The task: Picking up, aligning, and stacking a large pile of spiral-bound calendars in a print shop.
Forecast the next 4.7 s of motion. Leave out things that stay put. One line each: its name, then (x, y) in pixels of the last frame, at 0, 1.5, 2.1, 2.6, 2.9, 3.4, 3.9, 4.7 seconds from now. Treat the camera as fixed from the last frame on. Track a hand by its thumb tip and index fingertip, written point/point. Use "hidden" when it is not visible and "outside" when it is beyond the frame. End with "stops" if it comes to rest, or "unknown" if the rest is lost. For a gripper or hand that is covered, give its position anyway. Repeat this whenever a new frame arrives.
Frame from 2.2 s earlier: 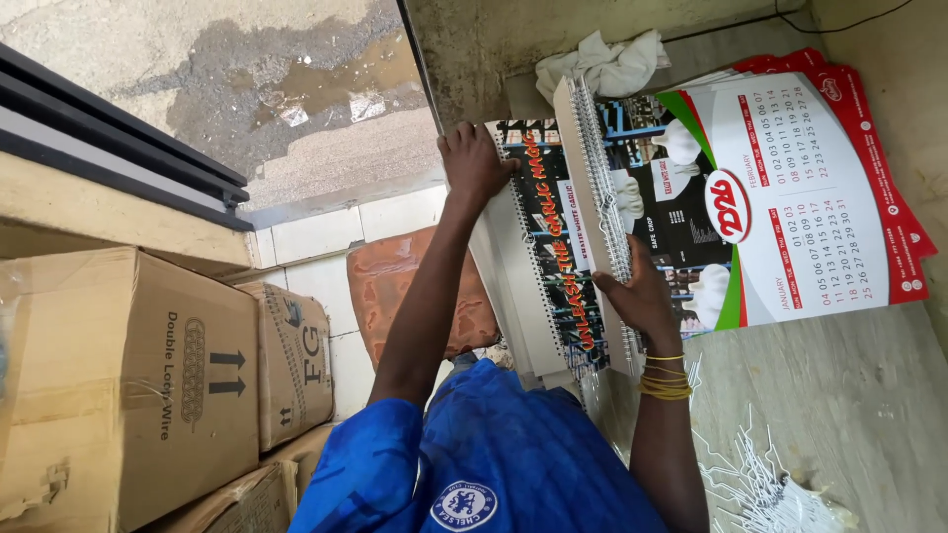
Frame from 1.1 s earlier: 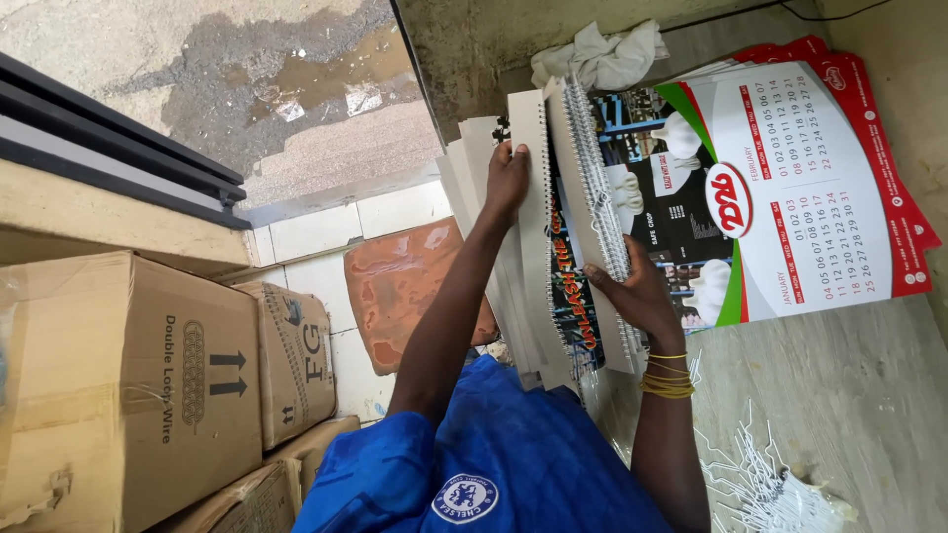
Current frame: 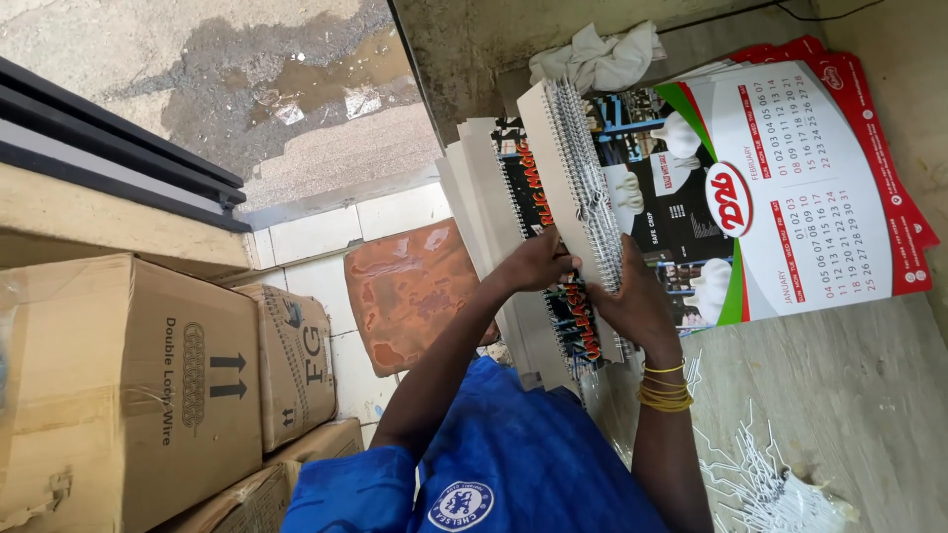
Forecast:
left hand: (583, 258)/(571, 236) (559, 209)/(557, 200) (554, 200)/(553, 193) (508, 154)/(476, 125) (500, 138)/(492, 109) (540, 201)/(545, 202) (554, 188)/(549, 178) (501, 131)/(483, 110)
right hand: (577, 289)/(622, 235) (603, 279)/(630, 239) (594, 274)/(633, 237) (595, 274)/(630, 239) (596, 274)/(630, 241) (595, 272)/(630, 243) (589, 282)/(630, 240) (597, 278)/(632, 239)

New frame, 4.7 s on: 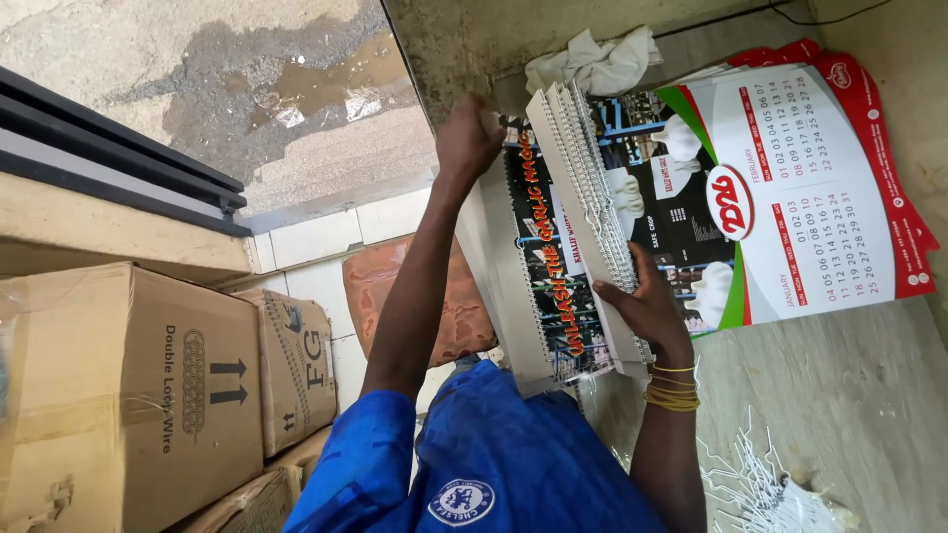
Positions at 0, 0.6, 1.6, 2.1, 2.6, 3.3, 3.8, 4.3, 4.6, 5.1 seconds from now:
left hand: (496, 132)/(477, 112) (548, 198)/(553, 193) (499, 144)/(473, 131) (511, 145)/(491, 129) (529, 263)/(524, 248) (568, 277)/(570, 248) (513, 169)/(478, 137) (501, 148)/(467, 113) (527, 226)/(530, 219) (558, 208)/(557, 205)
right hand: (593, 281)/(628, 241) (582, 280)/(624, 244) (581, 279)/(626, 238) (581, 277)/(625, 240) (580, 276)/(622, 238) (559, 281)/(614, 244) (573, 284)/(618, 239) (571, 281)/(619, 238) (567, 278)/(617, 237) (586, 283)/(632, 239)

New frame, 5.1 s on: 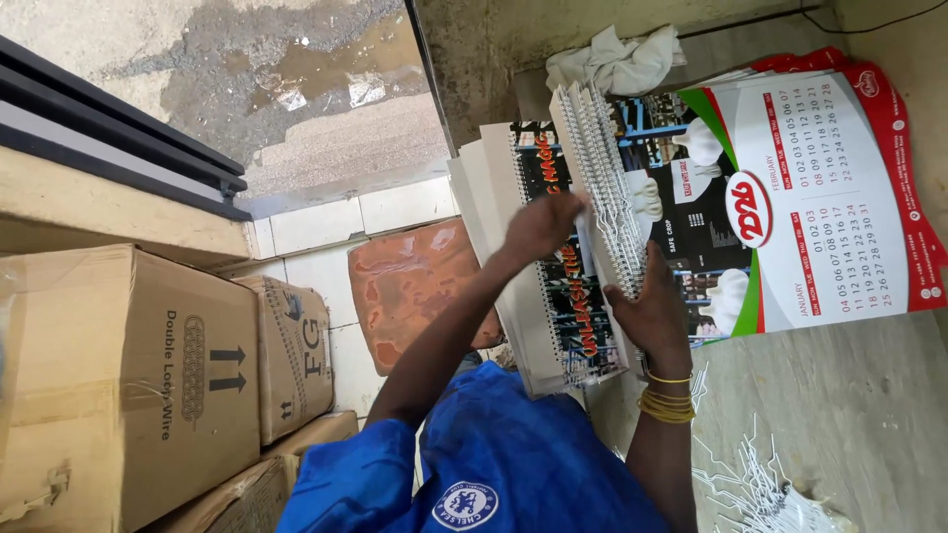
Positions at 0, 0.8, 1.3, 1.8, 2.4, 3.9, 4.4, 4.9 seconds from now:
bundle of spiral-bound 2026 calendars: (735, 210) (735, 209) (733, 207) (735, 208) (738, 208) (772, 220) (762, 210) (719, 230)
left hand: (582, 208)/(579, 205) (538, 183)/(530, 172) (588, 210)/(577, 216) (515, 147)/(480, 121) (549, 207)/(553, 211) (623, 282)/(545, 246) (659, 234)/(563, 220) (537, 238)/(495, 203)
right hand: (608, 286)/(655, 242) (604, 282)/(650, 242) (580, 296)/(648, 243) (609, 277)/(661, 238) (610, 277)/(657, 240) (638, 360)/(637, 321) (865, 320)/(815, 293) outside/(906, 368)

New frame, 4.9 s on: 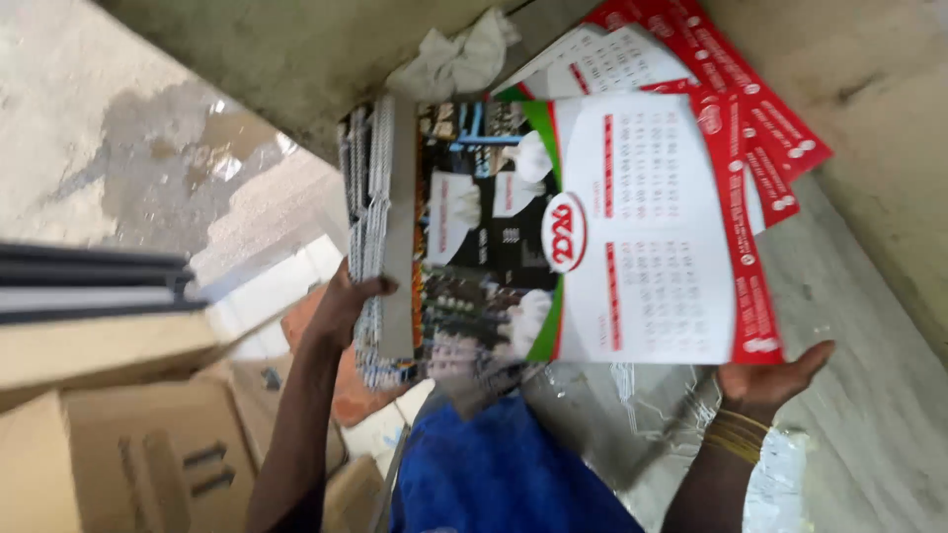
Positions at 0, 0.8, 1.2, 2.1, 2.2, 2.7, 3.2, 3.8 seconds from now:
bundle of spiral-bound 2026 calendars: (555, 234) (547, 215) (546, 239) (658, 157) (653, 153) (652, 142) (650, 143) (653, 130)
left hand: (388, 296)/(353, 268) (404, 245)/(358, 245) (399, 263)/(380, 244) (452, 168)/(413, 91) (445, 156)/(385, 50) (446, 97)/(426, 15) (543, 33)/outside (453, 43)/outside
right hand: (828, 353)/(774, 305) (708, 221)/(713, 213) (704, 245)/(712, 245) (862, 309)/(916, 296) (872, 296)/(913, 292) (877, 270)/outside (906, 280)/outside (892, 247)/outside

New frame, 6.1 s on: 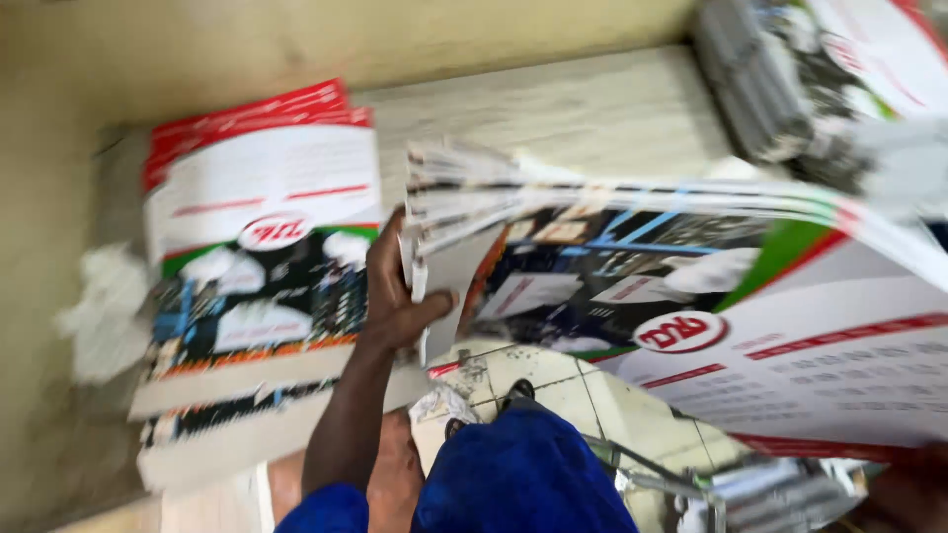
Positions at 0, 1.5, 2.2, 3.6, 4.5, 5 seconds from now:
bundle of spiral-bound 2026 calendars: (674, 329) (708, 356) (805, 429) outside outside outside
left hand: (454, 297)/(405, 211) (672, 316)/(673, 275) (802, 335)/(831, 317) outside outside (831, 488)/(824, 474)
right hand: (859, 461)/(860, 500) (775, 468)/(771, 485) outside outside outside outside

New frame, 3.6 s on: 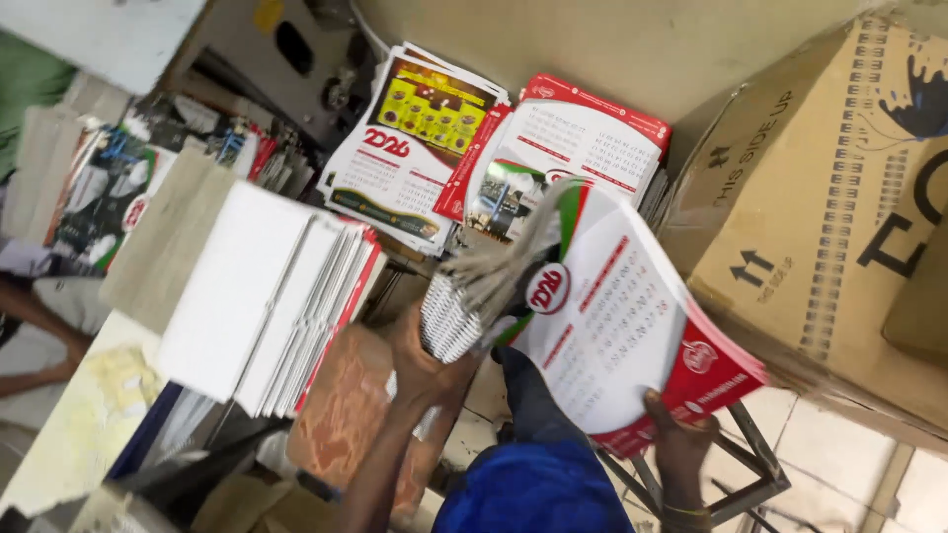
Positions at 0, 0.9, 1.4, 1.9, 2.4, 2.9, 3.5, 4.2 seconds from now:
bundle of spiral-bound 2026 calendars: (551, 292) (588, 146) (572, 170) (570, 179) (572, 179) (569, 188) stops
left hand: (476, 341)/(440, 289) (645, 90)/(655, 44) (505, 297)/(491, 296) (509, 309)/(508, 307) (507, 320)/(507, 319) (506, 358)/(506, 357) (536, 437)/(536, 430) outside
right hand: (641, 390)/(671, 379) (570, 226)/(565, 228) (556, 244)/(550, 244) (546, 251)/(549, 259) (550, 246)/(543, 266) (537, 340)/(529, 353) (647, 509)/(638, 495) outside

